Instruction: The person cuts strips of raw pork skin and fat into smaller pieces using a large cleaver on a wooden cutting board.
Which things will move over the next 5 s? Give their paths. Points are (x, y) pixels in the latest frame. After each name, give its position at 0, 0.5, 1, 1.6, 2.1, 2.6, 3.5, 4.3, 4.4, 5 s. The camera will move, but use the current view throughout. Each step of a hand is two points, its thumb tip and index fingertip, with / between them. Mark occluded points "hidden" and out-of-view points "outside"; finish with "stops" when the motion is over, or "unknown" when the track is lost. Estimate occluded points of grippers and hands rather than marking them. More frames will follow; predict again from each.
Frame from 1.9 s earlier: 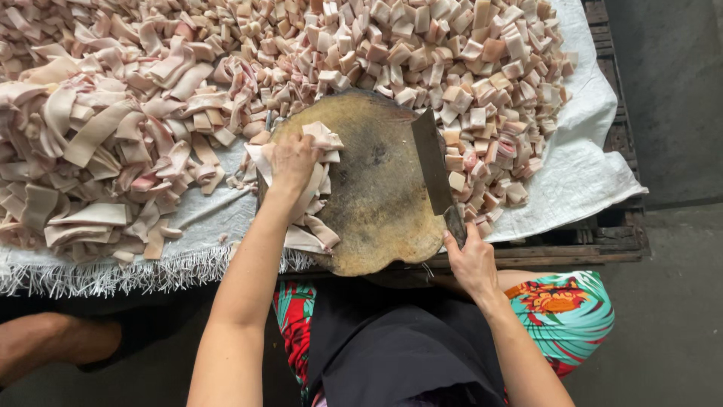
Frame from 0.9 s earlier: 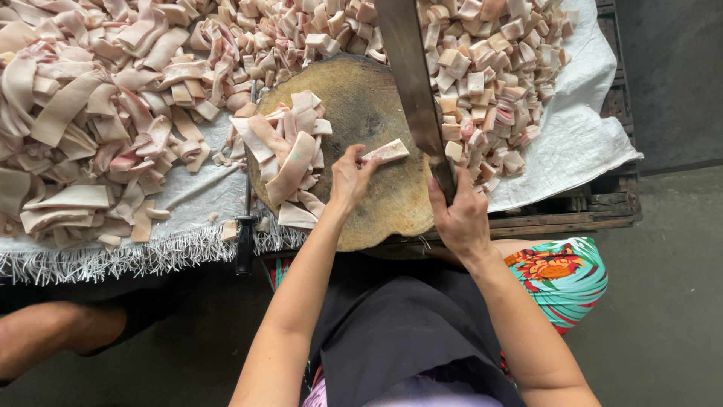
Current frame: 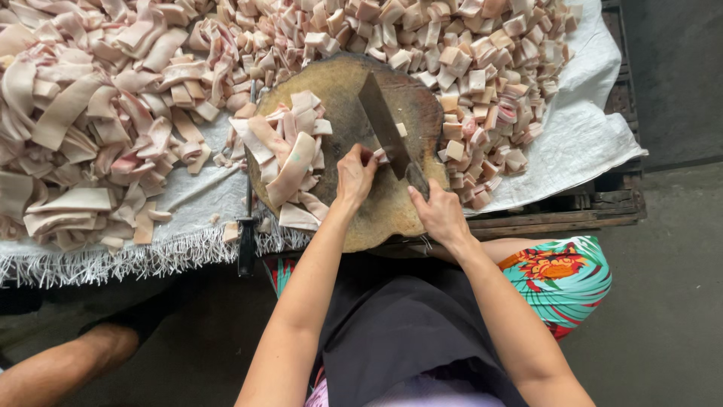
large cleaver: (386, 130) (437, 128) (442, 128) (433, 143) (441, 141) (434, 145) (452, 135) (364, 121) (373, 130) (430, 132)
short pork skin strip: (378, 156) (391, 132) hidden hidden hidden hidden hidden hidden hidden hidden
thin pinkish pork skin strip: hidden hidden hidden hidden hidden hidden hidden (331, 206) (320, 206) (387, 151)
left hand: (374, 158)/(368, 156) (399, 155)/(399, 127) (377, 25)/outside (319, 108)/(309, 104) (329, 86)/(334, 68) (314, 146)/(314, 139) (379, 176)/(361, 131) (326, 210)/(333, 206) (319, 192)/(325, 184) (366, 173)/(361, 162)
right hand: (411, 189)/(422, 191) (443, 188)/(452, 193) (445, 191)/(456, 191) (444, 205)/(456, 202) (446, 205)/(461, 202) (442, 207)/(457, 203) (457, 203)/(464, 198) (381, 176)/(398, 172) (392, 186)/(407, 181) (438, 192)/(445, 194)

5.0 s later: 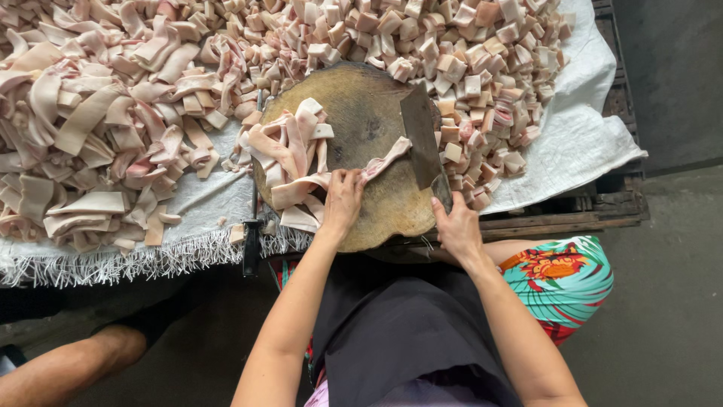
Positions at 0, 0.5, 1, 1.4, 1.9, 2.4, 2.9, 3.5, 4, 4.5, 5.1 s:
large cleaver: (424, 141) (383, 139) (382, 106) (381, 168) (436, 143) (450, 157) (458, 159) (459, 157) (437, 148) (398, 124) (387, 131)
thin pinkish pork skin strip: (384, 161) (379, 169) (373, 170) (360, 180) (389, 165) hidden hidden hidden hidden hidden hidden
left hand: (364, 183)/(359, 172) (365, 182)/(355, 177) (357, 183)/(352, 181) (353, 185)/(348, 178) (390, 168)/(380, 158) (440, 67)/(424, 2) (426, 164)/(423, 156) (412, 109)/(407, 105) (351, 170)/(347, 161) (348, 171)/(344, 166) (350, 173)/(346, 169)
right hand: (433, 200)/(441, 202) (402, 192)/(420, 186) (403, 190)/(413, 189) (405, 224)/(422, 218) (442, 213)/(452, 209) (445, 223)/(456, 218) (447, 223)/(456, 225) (449, 220)/(458, 225) (446, 208)/(456, 204) (419, 182)/(437, 177) (412, 187)/(426, 180)

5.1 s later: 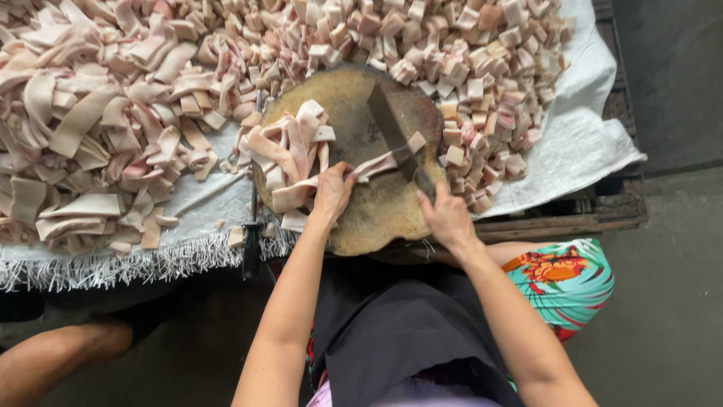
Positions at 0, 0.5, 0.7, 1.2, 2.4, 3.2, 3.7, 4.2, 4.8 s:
large cleaver: (394, 136) (376, 153) (396, 114) (367, 159) (455, 135) (443, 153) (455, 152) (418, 147) (434, 79)
long narrow pork skin strip: (381, 164) (375, 172) (367, 178) (356, 183) hidden hidden hidden hidden hidden
left hand: (355, 177)/(351, 173) (358, 177)/(353, 173) (355, 180)/(351, 174) (352, 184)/(347, 173) (411, 0)/outside (308, 152)/(316, 134) (372, 169)/(368, 138) (365, 182)/(361, 180) (354, 173)/(353, 168)
right hand: (418, 192)/(432, 185) (398, 207)/(415, 203) (417, 190)/(430, 188) (393, 212)/(406, 212) (451, 195)/(460, 201) (452, 215)/(466, 205) (458, 212)/(469, 202) (432, 202)/(448, 195) (451, 177)/(466, 167)

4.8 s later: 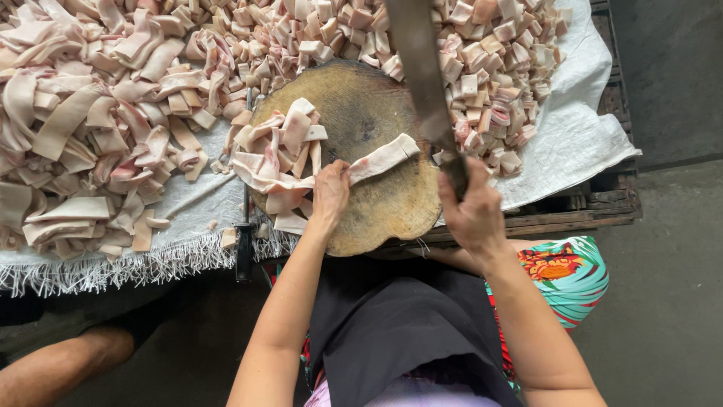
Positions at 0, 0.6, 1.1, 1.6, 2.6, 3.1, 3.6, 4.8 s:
large cleaver: (425, 77) (432, 72) (420, 82) (414, 118) (382, 145) (373, 153) (445, 120) (427, 151)
left hand: (346, 172)/(345, 167) (349, 169)/(348, 165) (352, 167)/(349, 163) (357, 164)/(353, 163) (366, 162)/(362, 159) (355, 158)/(353, 152) (392, 172)/(374, 144) (305, 137)/(290, 120)
right hand: (444, 178)/(459, 168) (440, 171)/(456, 163) (439, 174)/(451, 166) (430, 183)/(442, 181) (404, 203)/(420, 201) (393, 209)/(413, 203) (450, 187)/(462, 181) (438, 212)/(452, 208)

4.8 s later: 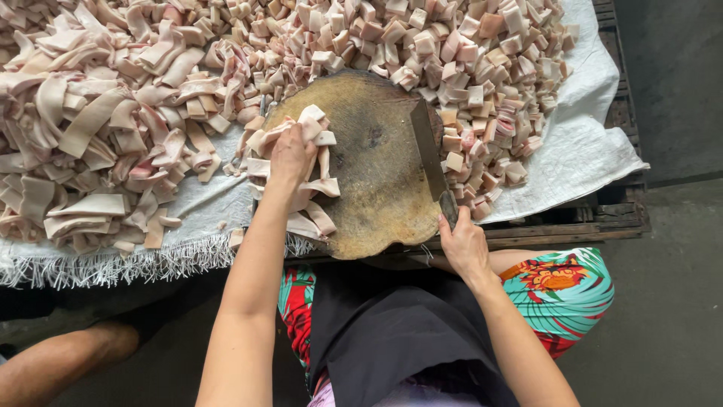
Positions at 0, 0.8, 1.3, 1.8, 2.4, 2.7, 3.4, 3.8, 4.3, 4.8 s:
large cleaver: (430, 156) (424, 129) (411, 140) (388, 148) (390, 182) (422, 153) (429, 144) (393, 114) (402, 95) (398, 98)
narrow pale pork skin strip: hidden (311, 139) (311, 139) (311, 139) (311, 139) (309, 140) (380, 159) (376, 154) (378, 157) (374, 162)
left hand: (313, 141)/(299, 125) (381, 163)/(375, 161) (381, 165)/(372, 162) (378, 165)/(372, 163) (299, 146)/(301, 126) (309, 148)/(302, 135) (364, 174)/(355, 152) (350, 162)/(346, 158) (362, 163)/(358, 160) (365, 163)/(361, 160)
right hand: (441, 216)/(455, 212) (440, 203)/(451, 195) (427, 198)/(440, 196) (407, 206)/(425, 202) (420, 235)/(431, 224) (438, 211)/(451, 208) (442, 202)/(454, 202) (413, 186)/(426, 188) (419, 186)/(432, 184) (416, 191)/(428, 187)

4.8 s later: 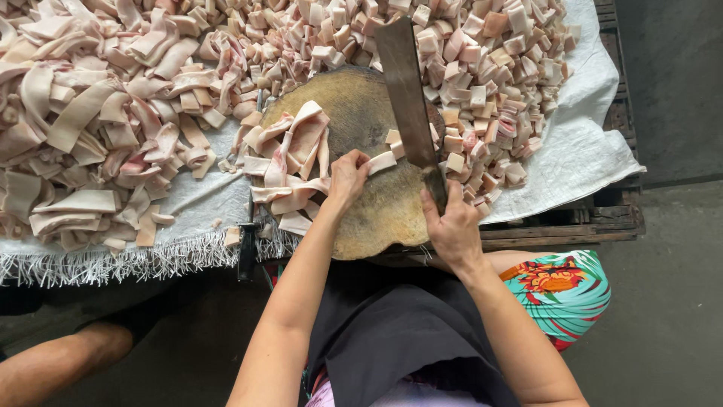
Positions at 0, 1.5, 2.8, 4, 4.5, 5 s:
large cleaver: (409, 99) (433, 151) (437, 152) (392, 183) (392, 140) (439, 154)
flat rectangular pork skin strip: hidden (290, 101) (407, 210) (407, 210) (407, 210) (415, 188)
long curved pork skin strip: hidden hidden (369, 175) (366, 190) (360, 197) (353, 193)
left hand: (369, 163)/(365, 160) (272, 89)/(276, 93) (379, 187)/(391, 175) (359, 192)/(348, 179) (342, 185)/(345, 167) (409, 163)/(404, 151)
right hand: (425, 195)/(436, 191) (444, 209)/(458, 207) (447, 212)/(461, 213) (411, 243)/(426, 240) (415, 201)/(424, 203) (453, 215)/(462, 215)

